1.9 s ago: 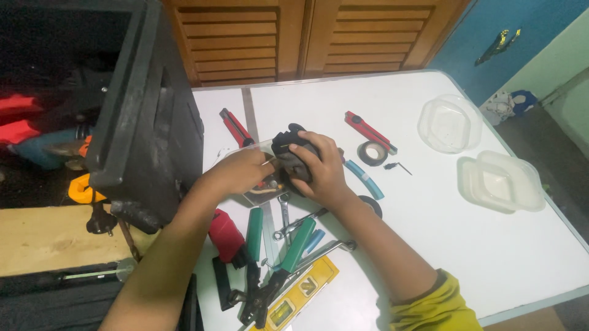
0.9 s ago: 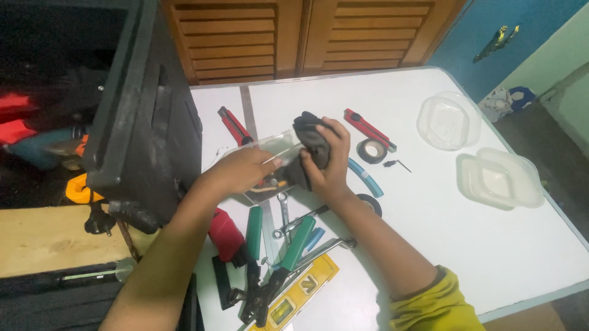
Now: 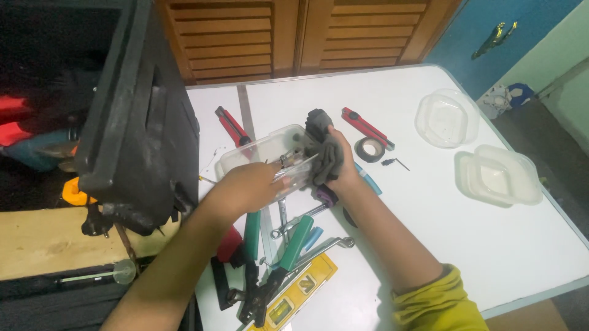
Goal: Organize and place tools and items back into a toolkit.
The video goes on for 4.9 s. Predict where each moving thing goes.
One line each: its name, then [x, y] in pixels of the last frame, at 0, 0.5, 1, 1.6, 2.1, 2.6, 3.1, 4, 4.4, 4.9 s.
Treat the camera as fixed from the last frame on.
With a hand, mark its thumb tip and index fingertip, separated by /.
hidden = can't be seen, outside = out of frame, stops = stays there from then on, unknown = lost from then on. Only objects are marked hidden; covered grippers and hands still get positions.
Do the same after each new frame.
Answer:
clear plastic container of small hardware: [270, 163] [272, 163] [293, 156] [293, 152] [294, 149] [286, 146] [270, 145] [274, 144] [273, 143] [270, 138]
dark gray cleaning cloth: [324, 149] [329, 147] [350, 142] [339, 153] [340, 152] [323, 155] [304, 161] [307, 162] [304, 162] [279, 168]
left hand: [289, 180]/[280, 174] [281, 191]/[302, 177] [276, 173]/[288, 167] [260, 148]/[264, 133] [259, 151]/[260, 123] [282, 160]/[260, 115] [247, 142]/[252, 123] [253, 140]/[265, 130] [249, 139]/[260, 127] [230, 128]/[250, 125]
right hand: [333, 126]/[311, 133] [333, 125]/[308, 128] [359, 118]/[340, 119] [351, 123]/[332, 128] [355, 125]/[335, 129] [337, 132]/[311, 134] [308, 151]/[316, 131] [307, 151]/[316, 132] [307, 151]/[315, 131] [282, 181]/[286, 149]

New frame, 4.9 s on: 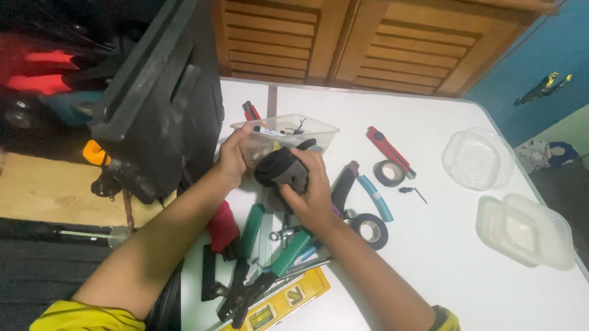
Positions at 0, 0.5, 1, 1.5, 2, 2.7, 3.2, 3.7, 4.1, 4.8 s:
clear plastic container of small hardware: [283, 141] [283, 146] [298, 139] [279, 136] [289, 136] [284, 134] [284, 151] [281, 157] [281, 225] [281, 225]
dark gray cleaning cloth: [283, 170] [334, 144] [276, 163] [318, 152] [384, 128] [363, 173] [330, 227] [329, 208] [309, 182] [259, 253]
left hand: [245, 124]/[266, 125] [242, 124]/[272, 126] [233, 120]/[276, 134] [229, 114]/[268, 122] [237, 116]/[275, 123] [233, 115]/[269, 123] [249, 140]/[271, 129] [262, 149]/[265, 138] [267, 178]/[278, 150] [262, 218]/[271, 202]
right hand: [285, 183]/[294, 151] [336, 145]/[351, 121] [274, 199]/[270, 158] [327, 158]/[328, 124] [386, 118]/[414, 83] [363, 163]/[354, 124] [325, 233]/[295, 196] [329, 206]/[309, 166] [327, 179]/[325, 138] [316, 261]/[311, 197]

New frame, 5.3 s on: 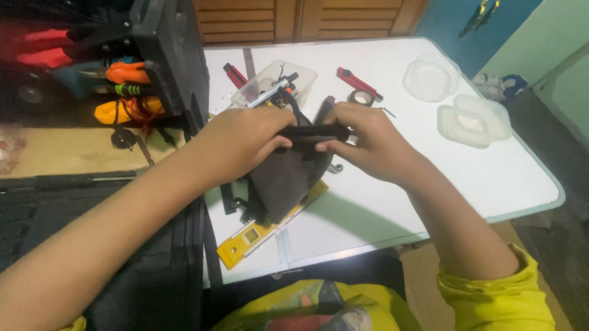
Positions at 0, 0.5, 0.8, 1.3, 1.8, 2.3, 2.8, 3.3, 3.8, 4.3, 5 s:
dark gray cleaning cloth: [291, 167] [341, 161] [419, 161] [462, 90] [383, 174] [376, 171] [368, 178] [366, 183] [367, 179] stops
left hand: [289, 143]/[288, 130] [300, 132]/[299, 120] [384, 75]/[384, 72] [421, 73]/[428, 64] [330, 232]/[336, 207] [329, 250]/[352, 213] [329, 248]/[343, 221] [332, 243]/[342, 221] [329, 244]/[340, 221] [332, 246]/[343, 222] [324, 246]/[336, 231]
right hand: [318, 150]/[328, 133] [392, 168]/[405, 156] [476, 98]/[492, 90] [510, 83]/[521, 80] [373, 239]/[372, 227] [356, 183]/[342, 160] [402, 132]/[418, 117] [391, 147]/[396, 132] [402, 134]/[400, 131] [422, 132]/[432, 116] [349, 185]/[355, 151]

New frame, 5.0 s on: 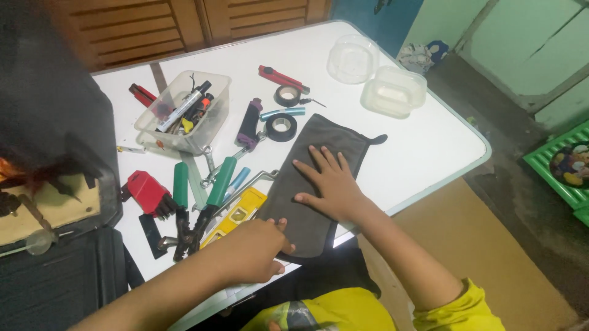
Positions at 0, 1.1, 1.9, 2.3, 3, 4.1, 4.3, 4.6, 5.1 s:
clear plastic container of small hardware: [183, 112] [183, 112] [183, 112] [183, 112] [183, 112] [183, 112] [183, 112] [183, 112] [204, 107]
dark gray cleaning cloth: [315, 186] [329, 164] [342, 149] [338, 152] [341, 144] [326, 170] [330, 180] [323, 172] [268, 117]
left hand: [281, 272]/[292, 251] [333, 128]/[331, 120] [332, 146]/[341, 126] [332, 163]/[330, 130] [312, 165]/[314, 158] [300, 169]/[317, 157] [285, 155]/[304, 141] [241, 124]/[243, 107] [218, 114]/[195, 79]
right hand: [296, 199]/[295, 161] [358, 141]/[359, 124] [359, 142]/[355, 130] [327, 170]/[332, 128] [338, 193]/[340, 162] [328, 179]/[329, 144] [336, 189]/[337, 163] [332, 182]/[327, 171] [271, 120]/[251, 104]

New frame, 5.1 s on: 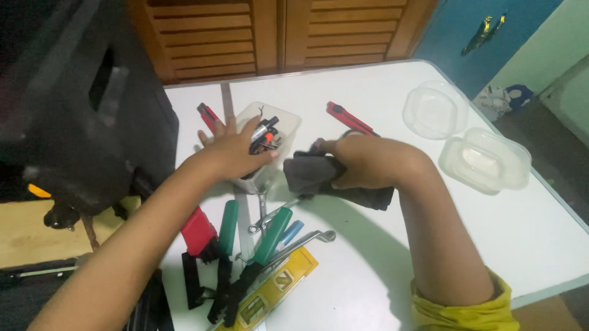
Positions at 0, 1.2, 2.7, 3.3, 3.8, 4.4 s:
clear plastic container of small hardware: [260, 145] [264, 148] [263, 153] [267, 138] [258, 113] [256, 100]
dark gray cleaning cloth: [331, 179] [318, 79] [328, 98] [333, 119] [292, 170] [307, 113]
left hand: [274, 157]/[257, 116] [277, 132]/[283, 108] [269, 141]/[285, 110] [274, 139]/[275, 116] [263, 106]/[251, 84] [261, 86]/[242, 75]
right hand: [335, 184]/[314, 160] [320, 102]/[336, 68] [324, 95]/[332, 81] [326, 96]/[307, 100] [296, 126]/[276, 129] [292, 122]/[311, 93]

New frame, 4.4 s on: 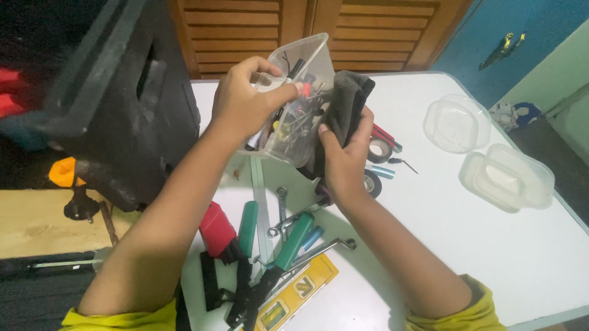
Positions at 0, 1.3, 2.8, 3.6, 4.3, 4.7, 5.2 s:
clear plastic container of small hardware: [293, 103] [307, 140] [284, 125] [287, 90] [326, 108] [306, 162] [197, 306]
dark gray cleaning cloth: [341, 120] [333, 140] [326, 110] [329, 113] [450, 103] [333, 125] [288, 274]
left hand: [300, 90]/[277, 77] [265, 104]/[288, 107] [248, 90]/[288, 96] [256, 91]/[268, 85] [314, 151]/[280, 101] [282, 241]/[240, 151] outside/[107, 293]
right hand: [324, 128]/[346, 100] [334, 115]/[317, 122] [327, 142]/[332, 101] [321, 130]/[324, 109] [428, 131]/[445, 104] [346, 112]/[315, 120] [265, 266]/[251, 229]

